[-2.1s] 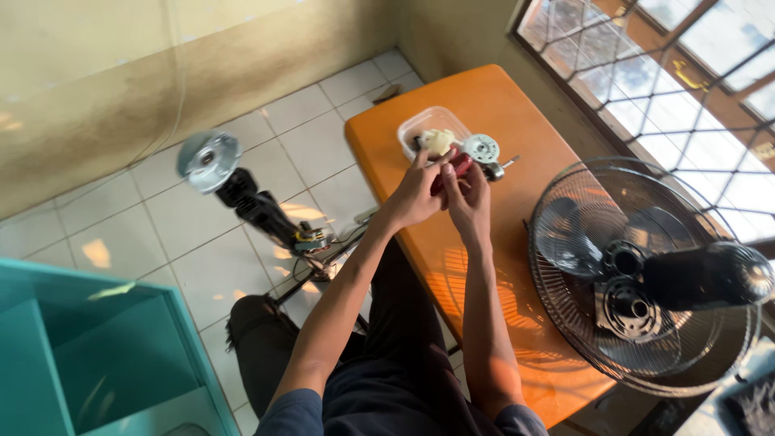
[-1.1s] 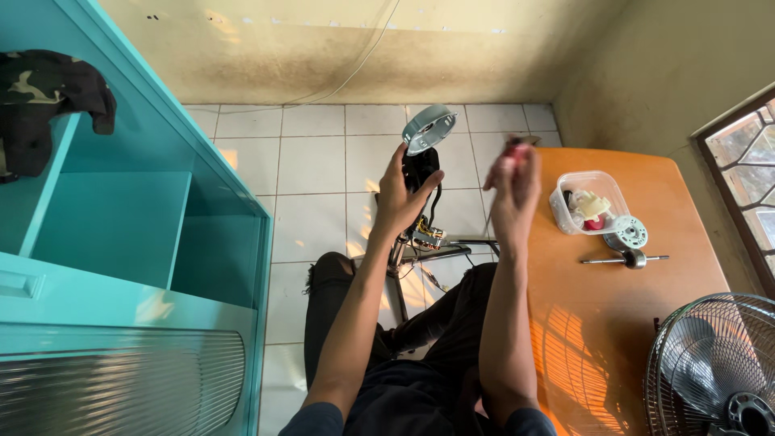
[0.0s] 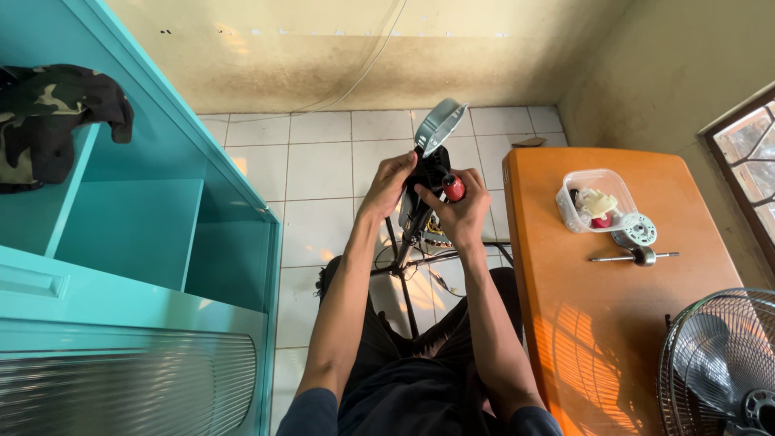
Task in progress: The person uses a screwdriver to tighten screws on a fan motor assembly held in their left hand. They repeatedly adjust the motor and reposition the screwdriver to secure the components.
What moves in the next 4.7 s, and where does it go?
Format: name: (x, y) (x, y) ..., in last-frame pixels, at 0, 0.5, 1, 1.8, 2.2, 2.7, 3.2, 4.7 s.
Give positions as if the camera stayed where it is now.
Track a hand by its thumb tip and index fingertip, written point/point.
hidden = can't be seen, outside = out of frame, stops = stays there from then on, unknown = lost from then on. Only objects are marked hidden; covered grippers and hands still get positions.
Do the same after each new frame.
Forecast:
red-handled screwdriver: (453, 189) (461, 182) (431, 181) (434, 186) (433, 175) (427, 172) (428, 164) (468, 215)
black fan stand with silver motor housing: (426, 177) (426, 172) (406, 174) (404, 175) (400, 168) (394, 164) (396, 160) (399, 158)
left hand: (412, 157)/(422, 170) (417, 160)/(421, 140) (398, 169)/(396, 149) (406, 178)/(404, 156) (405, 172)/(398, 148) (400, 169)/(394, 149) (403, 163)/(397, 147) (403, 164)/(386, 138)
right hand: (419, 189)/(444, 179) (434, 184)/(450, 150) (416, 181)/(423, 156) (415, 183)/(426, 156) (413, 173)/(420, 148) (407, 169)/(413, 146) (408, 163)/(412, 143) (476, 213)/(483, 212)

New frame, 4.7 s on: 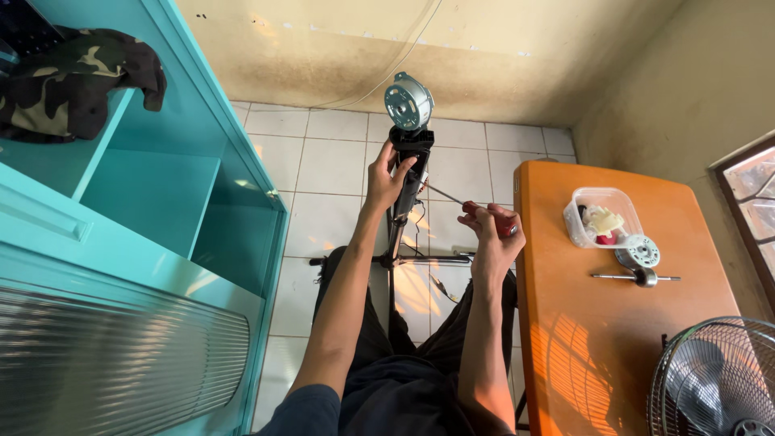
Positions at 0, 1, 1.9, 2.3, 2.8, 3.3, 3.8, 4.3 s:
red-handled screwdriver: (475, 211) (461, 225) (423, 223) (420, 218) (420, 223) (434, 226) (419, 215) (432, 228)
right hand: (483, 209)/(489, 209) (461, 232)/(471, 230) (432, 217)/(410, 221) (421, 220)/(406, 232) (414, 228)/(424, 237) (446, 224)/(427, 209) (412, 232)/(415, 211) (435, 218)/(422, 204)

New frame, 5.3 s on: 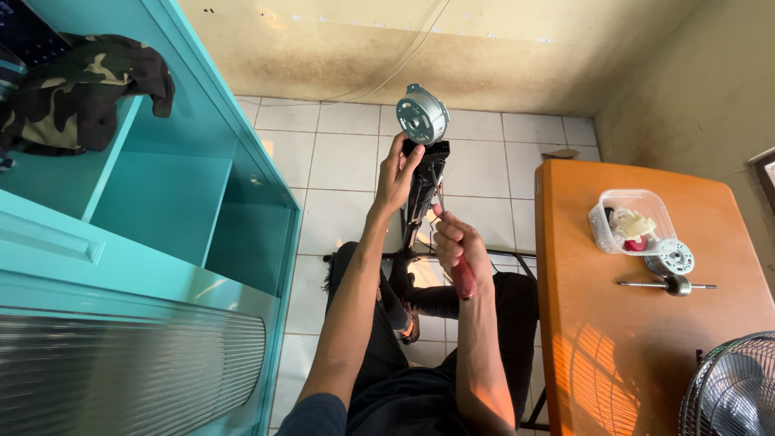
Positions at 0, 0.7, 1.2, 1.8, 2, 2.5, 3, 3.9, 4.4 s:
red-handled screwdriver: (458, 252) (434, 206) (440, 251) (439, 251) (438, 251) (430, 254) (429, 245) stops
left hand: (420, 147)/(415, 131) (421, 149)/(414, 130) (432, 160)/(415, 131) (433, 162)/(413, 134) (428, 167)/(397, 142) (437, 178)/(426, 183) (434, 175)/(433, 186) (428, 176)/(433, 185) (438, 182)/(436, 189)
right hand: (449, 211)/(435, 205) (428, 209)/(427, 203) (437, 208)/(423, 207) (428, 208)/(423, 215) (430, 204)/(425, 210) (428, 209)/(425, 209) (439, 219)/(418, 227) (427, 246)/(421, 219) (435, 235)/(426, 225)

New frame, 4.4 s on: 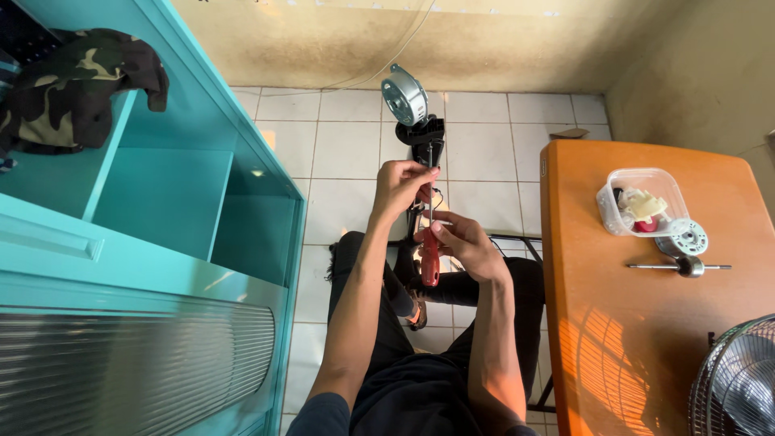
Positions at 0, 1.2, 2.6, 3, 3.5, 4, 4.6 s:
right hand: (433, 225)/(425, 216) (429, 228)/(432, 210) (434, 231)/(428, 213) (428, 236)/(442, 209) (436, 228)/(443, 206) (434, 226)/(437, 206) (444, 223)/(437, 203)

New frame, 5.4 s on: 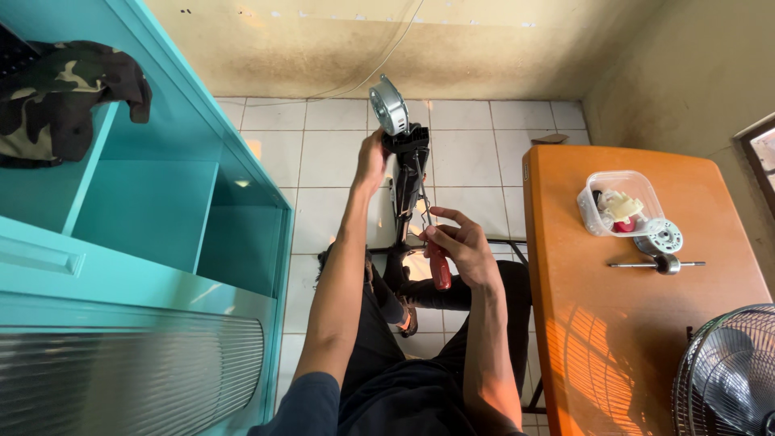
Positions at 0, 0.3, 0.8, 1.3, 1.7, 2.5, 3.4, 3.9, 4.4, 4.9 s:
red-handled screwdriver: (434, 242) (440, 243) (443, 248) (436, 248) (431, 241) (419, 251) (431, 249) (432, 242) (429, 195) (432, 188)
left hand: (379, 126)/(396, 123) (382, 133)/(400, 125) (387, 142)/(398, 130) (411, 156)/(414, 152) (421, 165)/(417, 158) (421, 164)/(415, 159) (421, 167)/(414, 158) (417, 165)/(413, 158) (416, 166)/(412, 158) (414, 156)/(412, 151)
right hand: (431, 229)/(432, 212) (435, 228)/(428, 218) (436, 226)/(431, 222) (427, 219)/(415, 220) (422, 217)/(425, 222) (414, 206)/(416, 212) (424, 192)/(408, 198) (421, 194)/(414, 191) (426, 193)/(427, 201) (434, 193)/(430, 188)

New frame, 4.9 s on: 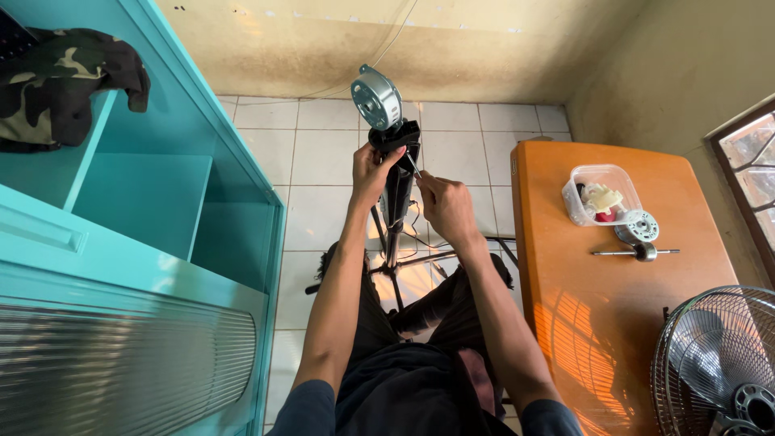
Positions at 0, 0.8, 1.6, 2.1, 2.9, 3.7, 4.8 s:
red-handled screwdriver: (420, 178) (477, 208) (470, 196) (479, 185) (477, 181) (478, 184) (477, 188)
black fan stand with silver motor housing: (396, 148) (384, 152) (378, 154) (387, 172) stops
left hand: (403, 149)/(401, 145) (393, 151)/(387, 142) (390, 147)/(377, 138) (404, 159)/(383, 152) (373, 162)/(382, 156) stops
right hand: (422, 183)/(419, 179) (424, 173)/(419, 170) (417, 167)/(413, 159) (436, 173)/(423, 161) (430, 163)/(429, 161) (428, 165)/(427, 162) (423, 166)/(426, 165)

